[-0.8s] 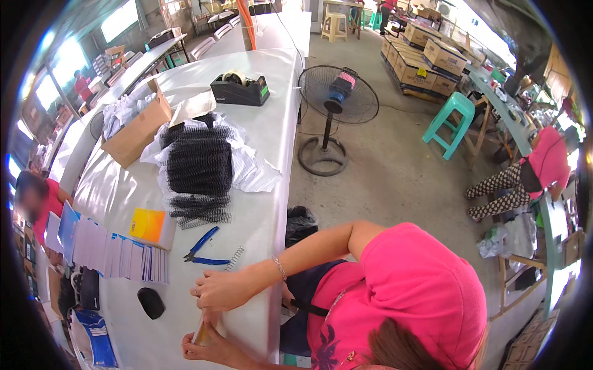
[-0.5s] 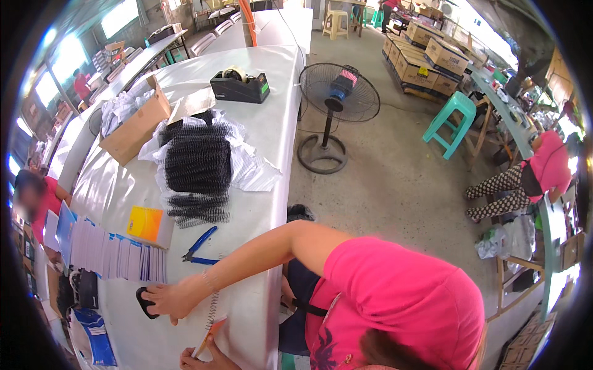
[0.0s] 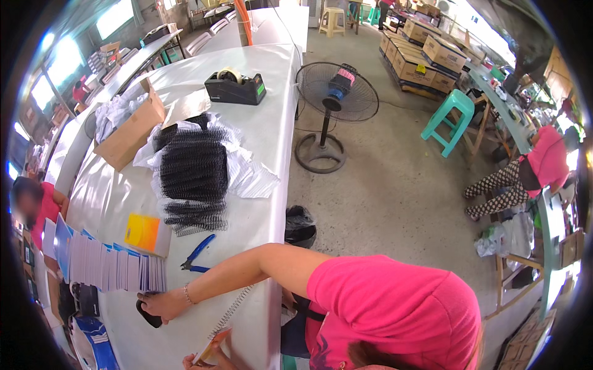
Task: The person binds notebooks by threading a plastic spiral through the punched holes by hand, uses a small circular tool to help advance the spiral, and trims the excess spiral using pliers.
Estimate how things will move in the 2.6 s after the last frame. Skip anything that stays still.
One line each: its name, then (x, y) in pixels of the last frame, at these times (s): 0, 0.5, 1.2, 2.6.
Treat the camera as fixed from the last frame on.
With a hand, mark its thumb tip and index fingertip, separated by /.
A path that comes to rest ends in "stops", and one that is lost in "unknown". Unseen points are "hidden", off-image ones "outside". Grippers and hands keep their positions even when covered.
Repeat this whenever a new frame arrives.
black rounded spiral-advancing tool: (150, 313) (198, 294) (212, 318) (207, 323)
small yellow-orange notebook: (209, 350) (207, 353) (210, 354) (223, 341)
black plastic binding spiral: (231, 313) (241, 314) (249, 321) (252, 306)
left hand: (219, 339)/(191, 355) (221, 338)/(196, 353) (221, 341)/(200, 355) (232, 337)/(205, 350)
right hand: (170, 324)/(148, 306) (223, 308)/(201, 285) (223, 337)/(221, 323) (225, 331)/(217, 314)

